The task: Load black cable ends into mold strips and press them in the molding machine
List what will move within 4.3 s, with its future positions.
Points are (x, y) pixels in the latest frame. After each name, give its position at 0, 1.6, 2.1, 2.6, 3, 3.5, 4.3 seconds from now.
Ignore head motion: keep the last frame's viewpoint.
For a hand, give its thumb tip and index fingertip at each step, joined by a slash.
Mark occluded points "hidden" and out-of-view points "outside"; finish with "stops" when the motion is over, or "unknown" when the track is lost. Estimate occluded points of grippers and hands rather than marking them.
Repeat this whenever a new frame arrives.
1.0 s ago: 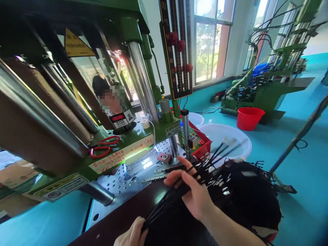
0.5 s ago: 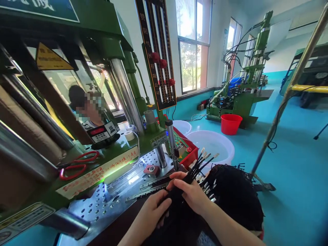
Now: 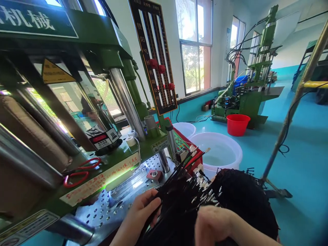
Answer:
bunch of black cables with metal ends: (172, 186) (190, 195) (171, 233) outside (137, 239) outside outside
long metal mold strip: (150, 198) (150, 198) (150, 198) (150, 198) (151, 196) (157, 208) (161, 219)
left hand: (163, 196)/(161, 204) (177, 214)/(174, 225) outside unknown
right hand: (191, 206)/(191, 234) (204, 174)/(195, 171) unknown

